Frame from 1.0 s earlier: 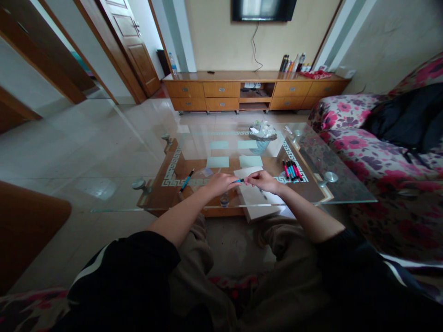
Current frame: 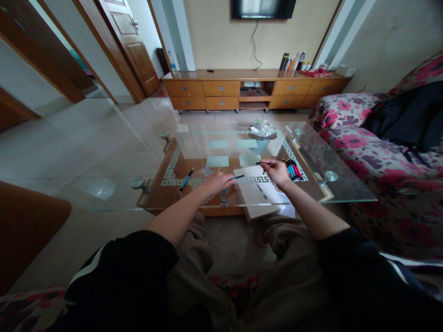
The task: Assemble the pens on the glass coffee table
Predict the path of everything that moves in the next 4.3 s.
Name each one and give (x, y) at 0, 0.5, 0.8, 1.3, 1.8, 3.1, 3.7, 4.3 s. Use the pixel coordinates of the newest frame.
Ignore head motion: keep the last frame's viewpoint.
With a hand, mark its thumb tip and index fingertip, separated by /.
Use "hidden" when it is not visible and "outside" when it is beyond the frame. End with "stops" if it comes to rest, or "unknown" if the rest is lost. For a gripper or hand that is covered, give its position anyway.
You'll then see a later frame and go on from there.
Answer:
black pen cap: (260, 163) (268, 171) stops
right hand: (261, 164)/(260, 162) (271, 170)/(268, 167) (271, 170)/(267, 167) (272, 171)/(269, 167) (272, 172)/(271, 163) (241, 182)/(244, 187) (242, 178)/(246, 184) (243, 181)/(244, 177)

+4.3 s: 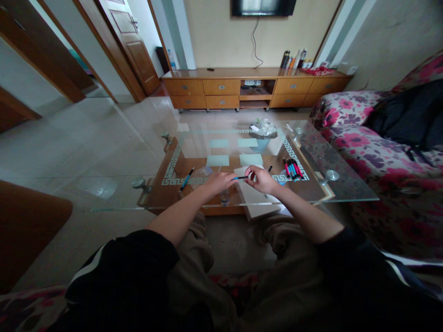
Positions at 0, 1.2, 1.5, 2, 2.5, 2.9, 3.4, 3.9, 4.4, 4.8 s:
black pen grip section: (243, 177) (241, 173) (241, 173) (242, 172) (243, 171) (246, 168) (262, 160) (281, 163) (275, 168) hidden
right hand: (243, 180)/(245, 176) (244, 174)/(245, 173) (244, 173)/(245, 172) (244, 173)/(246, 171) (245, 172)/(247, 170) (248, 166)/(251, 166) (264, 158)/(271, 155) (277, 167)/(279, 159) (276, 173)/(274, 167) (267, 163)/(266, 160)

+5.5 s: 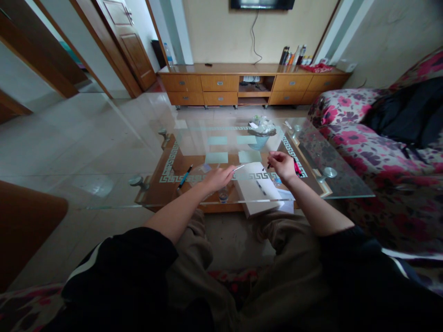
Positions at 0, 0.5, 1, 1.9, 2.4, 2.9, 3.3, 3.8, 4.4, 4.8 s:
white pen refill: (238, 168) (239, 168) (239, 169) (240, 169) (240, 169) (240, 168) (241, 168) (257, 165) (255, 172) hidden
right hand: (266, 156)/(270, 154) (264, 158)/(270, 155) (265, 161)/(265, 158) (261, 167)/(259, 165) (261, 172)/(261, 170) (260, 167)/(260, 163) (242, 173)/(237, 165) (263, 163)/(261, 158) (255, 173)/(252, 170) (249, 172)/(245, 169)

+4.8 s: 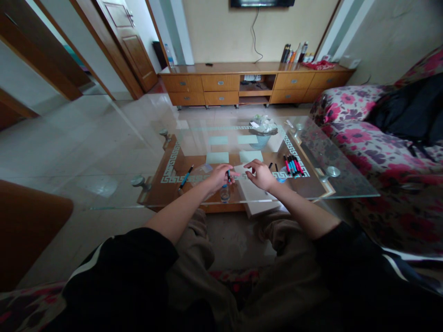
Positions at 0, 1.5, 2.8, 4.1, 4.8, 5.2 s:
blue and black pen barrel: (228, 176) (245, 177) (242, 176) (243, 172) (246, 161) (243, 161)
left hand: (233, 167)/(233, 167) (232, 174)/(233, 174) (226, 181)/(229, 178) (230, 173)/(231, 176) (230, 167)/(231, 168) (230, 166)/(230, 166)
right hand: (248, 172)/(244, 168) (250, 179)/(242, 178) (249, 175)/(245, 172) (242, 175)/(242, 169) (243, 163)/(247, 162) (244, 162)/(245, 160)

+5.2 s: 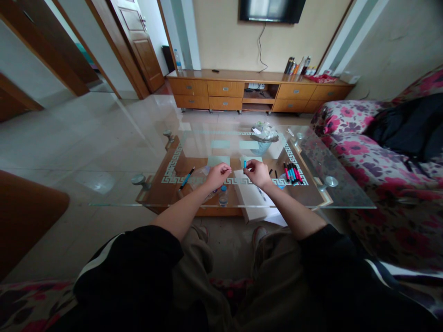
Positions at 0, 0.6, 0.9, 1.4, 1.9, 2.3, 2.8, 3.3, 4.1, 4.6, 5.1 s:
blue and black pen barrel: (245, 167) (239, 175) (237, 178) (238, 177) (241, 171) (244, 166) (237, 170) stops
left hand: (231, 171)/(231, 171) (234, 166)/(234, 166) (235, 166)/(235, 166) (235, 167)/(237, 168) (237, 171)/(239, 166) (240, 181)/(240, 169) (237, 174)/(238, 172) stops
right hand: (246, 168)/(247, 166) (237, 176)/(238, 175) (236, 179)/(236, 178) (238, 178)/(237, 177) (239, 169)/(242, 168) (242, 166)/(246, 164) (245, 166)/(244, 164) (255, 177)/(252, 173) (256, 181)/(255, 176) (251, 180)/(251, 180) (248, 181)/(250, 180)

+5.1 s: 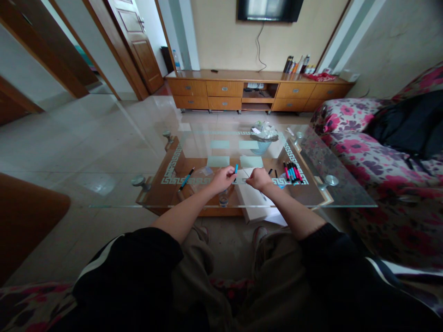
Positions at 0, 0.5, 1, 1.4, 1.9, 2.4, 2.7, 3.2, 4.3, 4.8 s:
white pen refill: (246, 180) (251, 160) (252, 162) (250, 162) (247, 165) stops
right hand: (249, 181)/(250, 180) (248, 161)/(249, 163) (251, 157)/(255, 158) (246, 160)/(249, 161) (246, 161)/(247, 166) (245, 161)/(246, 166) (245, 161)/(246, 167) (244, 162)/(245, 168) (242, 163)/(245, 169) (241, 164)/(244, 168)

